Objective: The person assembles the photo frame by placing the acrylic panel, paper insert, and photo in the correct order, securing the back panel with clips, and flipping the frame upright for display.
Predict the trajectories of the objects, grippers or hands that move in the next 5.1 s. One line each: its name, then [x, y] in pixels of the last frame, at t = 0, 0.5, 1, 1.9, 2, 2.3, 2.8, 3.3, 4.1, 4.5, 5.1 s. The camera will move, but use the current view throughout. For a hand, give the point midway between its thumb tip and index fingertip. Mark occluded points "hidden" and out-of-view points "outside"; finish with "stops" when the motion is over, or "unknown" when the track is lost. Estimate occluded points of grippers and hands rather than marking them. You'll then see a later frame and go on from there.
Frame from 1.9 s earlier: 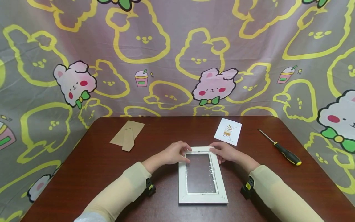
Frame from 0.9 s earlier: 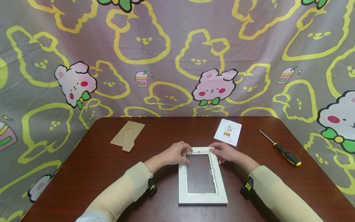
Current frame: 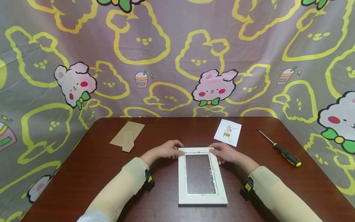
right hand: [208, 151] [208, 151] [209, 150] [230, 135] [234, 134] [239, 132] [236, 132] [235, 133] [236, 134] [236, 137] [237, 141]

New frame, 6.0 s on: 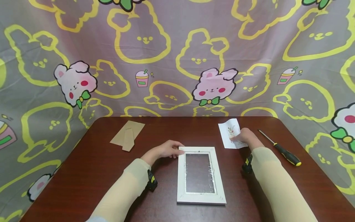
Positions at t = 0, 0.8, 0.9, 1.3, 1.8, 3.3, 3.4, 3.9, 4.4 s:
white photo with plant illustration: [232, 134] [230, 135] [230, 135] [231, 133] [230, 131] [219, 139] [218, 140] [212, 146] [212, 152]
right hand: [235, 139] [240, 135] [240, 135] [241, 131] [239, 128] [226, 135] [224, 137] [216, 145] [215, 149]

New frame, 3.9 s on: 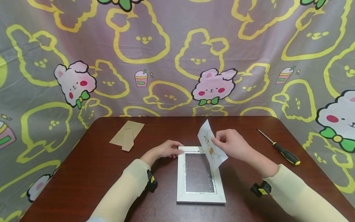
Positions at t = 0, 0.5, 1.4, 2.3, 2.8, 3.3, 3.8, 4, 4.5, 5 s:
white photo with plant illustration: [211, 146] [212, 151] [208, 168] [203, 172] [202, 172] stops
right hand: [216, 144] [214, 149] [206, 160] [195, 172] [192, 175] [190, 177] stops

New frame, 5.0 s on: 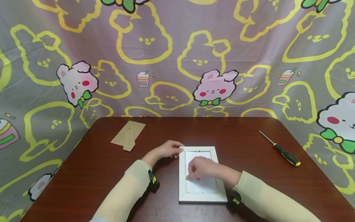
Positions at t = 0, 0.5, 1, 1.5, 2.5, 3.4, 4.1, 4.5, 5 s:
left hand: [184, 150] [184, 150] [184, 150] [184, 150] [184, 150] [182, 149] [148, 134] [134, 128] [129, 133]
right hand: [190, 178] [197, 161] [207, 145] [213, 145] [209, 150] stops

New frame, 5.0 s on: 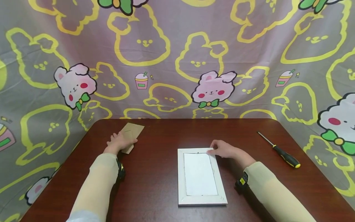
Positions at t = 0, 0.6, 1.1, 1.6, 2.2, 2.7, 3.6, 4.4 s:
brown back panel with stand: [127, 136] [127, 136] [128, 137] [128, 139] [127, 139] [127, 140] [134, 137] [152, 141]
left hand: [127, 135] [128, 135] [128, 135] [124, 137] [120, 135] [122, 136] [126, 131] [142, 131]

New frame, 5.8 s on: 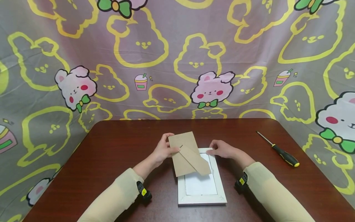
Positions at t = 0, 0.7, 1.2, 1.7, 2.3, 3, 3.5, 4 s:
brown back panel with stand: [186, 154] [193, 158] [196, 161] [197, 162] [197, 165] [198, 168] [199, 169] [199, 171]
left hand: [176, 142] [185, 146] [188, 148] [189, 150] [191, 153] [192, 156] stops

